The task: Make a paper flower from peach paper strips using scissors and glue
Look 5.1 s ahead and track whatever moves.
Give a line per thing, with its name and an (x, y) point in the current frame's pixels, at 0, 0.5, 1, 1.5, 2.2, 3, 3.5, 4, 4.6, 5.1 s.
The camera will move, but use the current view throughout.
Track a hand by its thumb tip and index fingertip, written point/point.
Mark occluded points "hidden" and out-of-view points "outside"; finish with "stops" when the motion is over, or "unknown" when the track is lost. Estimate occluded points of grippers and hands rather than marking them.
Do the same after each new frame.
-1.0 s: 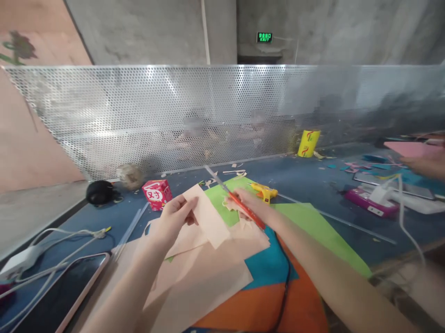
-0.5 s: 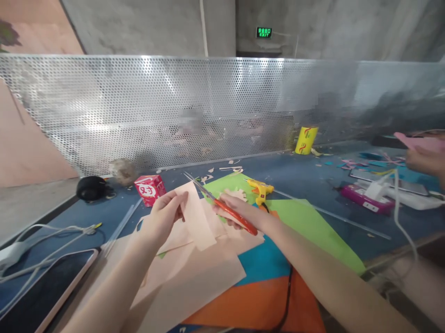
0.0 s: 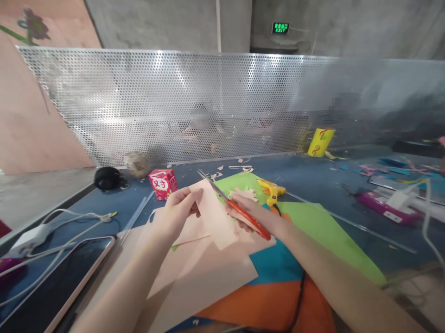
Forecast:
scissors with red and yellow handles: (232, 203) (232, 204) (240, 190) (245, 187) (240, 203) (240, 204) (236, 209) stops
peach paper strip: (214, 215) (215, 214) (212, 200) (211, 193) (161, 168) (170, 169) (173, 169) stops
left hand: (203, 190)/(197, 203) (207, 192)/(201, 206) (204, 191)/(199, 195) (200, 186)/(197, 190) (172, 176)/(169, 181) (177, 179)/(174, 186) (179, 180)/(177, 186) stops
right hand: (222, 210)/(233, 212) (228, 199)/(234, 214) (226, 198)/(236, 196) (230, 197)/(241, 192) (228, 211)/(237, 206) (229, 213)/(240, 209) (224, 218)/(236, 213) (228, 214)/(239, 213) (227, 218)/(239, 214) (228, 219)/(240, 214)

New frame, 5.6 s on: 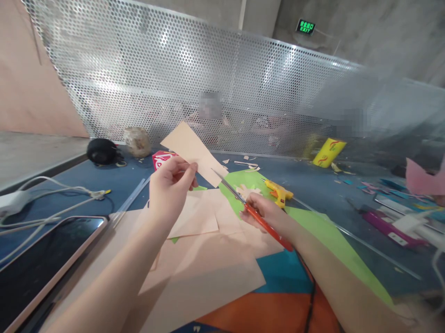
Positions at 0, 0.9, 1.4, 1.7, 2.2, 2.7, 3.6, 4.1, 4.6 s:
peach paper strip: (195, 154) (193, 153) (195, 154) (198, 155) (202, 159) (201, 158) (206, 160) stops
left hand: (197, 165)/(193, 173) (197, 165)/(194, 170) (198, 166)/(194, 171) (199, 167)/(196, 173) (201, 169)/(197, 176) (203, 170)/(198, 177) (208, 174)/(205, 181) stops

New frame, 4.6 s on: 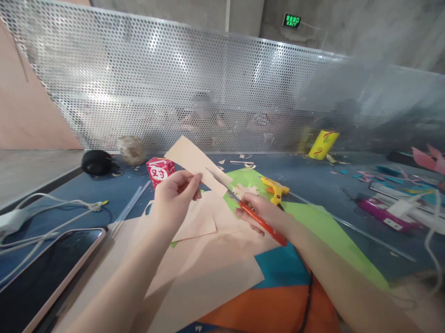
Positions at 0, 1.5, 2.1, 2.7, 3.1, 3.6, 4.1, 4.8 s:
peach paper strip: (199, 166) (203, 172) (208, 175) (212, 178) (214, 181) (216, 183) (217, 185) (219, 189)
left hand: (200, 177)/(201, 184) (199, 174)/(203, 189) (201, 178)/(204, 192) (204, 179)/(206, 194) (206, 180)/(207, 195) (209, 182)/(210, 197) (213, 183)/(213, 200) (208, 180)/(209, 196)

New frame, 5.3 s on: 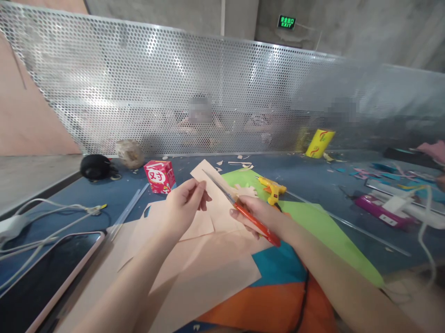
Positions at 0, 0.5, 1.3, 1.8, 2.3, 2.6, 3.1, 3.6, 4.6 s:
scissors with red and yellow handles: (238, 205) (240, 206) (240, 206) (241, 201) (230, 215) (226, 233) stops
peach paper strip: (217, 191) (219, 195) (222, 199) (226, 206) (190, 175) (190, 174) (225, 197) (230, 209) (249, 196)
left hand: (206, 182)/(207, 199) (212, 186)/(211, 202) (216, 189)/(215, 207) (222, 197)/(219, 216) (180, 172)/(182, 182) (192, 176)/(187, 182) (214, 194)/(211, 165) (225, 204)/(231, 207) (222, 200)/(225, 202)
right hand: (228, 212)/(240, 216) (229, 213)/(240, 215) (229, 214)/(240, 216) (231, 205)/(239, 212) (227, 225)/(240, 223) (231, 207)/(231, 196) (227, 211)/(233, 213) (231, 210)/(229, 191) (247, 188)/(255, 193)

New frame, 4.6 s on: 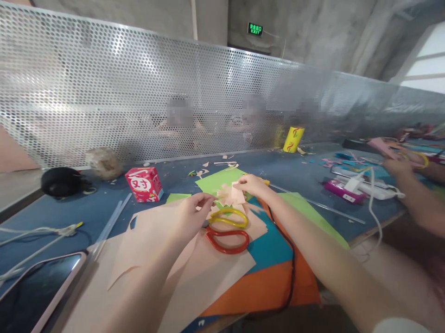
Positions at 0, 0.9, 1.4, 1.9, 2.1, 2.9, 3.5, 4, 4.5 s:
peach paper strip: (238, 193) (244, 165) (226, 174) (226, 178) (223, 185) (223, 197) (223, 205) (223, 205) (227, 180)
peach paper flower with ribbon tails: (228, 197) (222, 198) (220, 205) (217, 213) (218, 228) (204, 217) (205, 212) (205, 211) (204, 199)
right hand: (234, 186)/(243, 190) (242, 153)/(242, 161) (230, 169)/(226, 170) (230, 172)/(226, 174) (224, 181)/(223, 184) unknown

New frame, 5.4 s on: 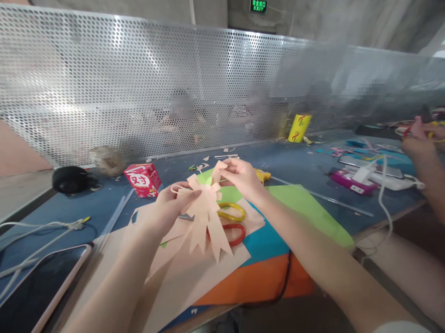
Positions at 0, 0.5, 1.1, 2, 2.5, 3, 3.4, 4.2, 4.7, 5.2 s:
scissors with red and yellow handles: (222, 222) (222, 222) (222, 222) (222, 222) (222, 222) (222, 222) (222, 222) (222, 222) (218, 218) (262, 197)
peach paper strip: (218, 172) (214, 175) (215, 177) (216, 176) (214, 175) (218, 173) (208, 186) (196, 188) (208, 192) (198, 180)
peach paper flower with ribbon tails: (204, 197) (203, 201) (204, 201) (204, 199) (205, 198) (204, 212) (200, 213) stops
left hand: (199, 192)/(192, 188) (203, 193)/(194, 191) (203, 193)/(194, 192) (199, 191)/(196, 188) (204, 196)/(199, 192) (207, 202)/(193, 207) (202, 190)/(196, 181) (194, 188)/(192, 183) (213, 198)/(208, 200) (202, 191)/(200, 178)
right hand: (219, 171)/(219, 168) (213, 179)/(213, 175) (212, 182)/(213, 179) (213, 186)/(215, 180) (212, 180)/(214, 180) (221, 168)/(222, 169) (211, 188)/(214, 185) (222, 197)/(231, 194) (238, 213)/(227, 209) (290, 205)/(274, 198)

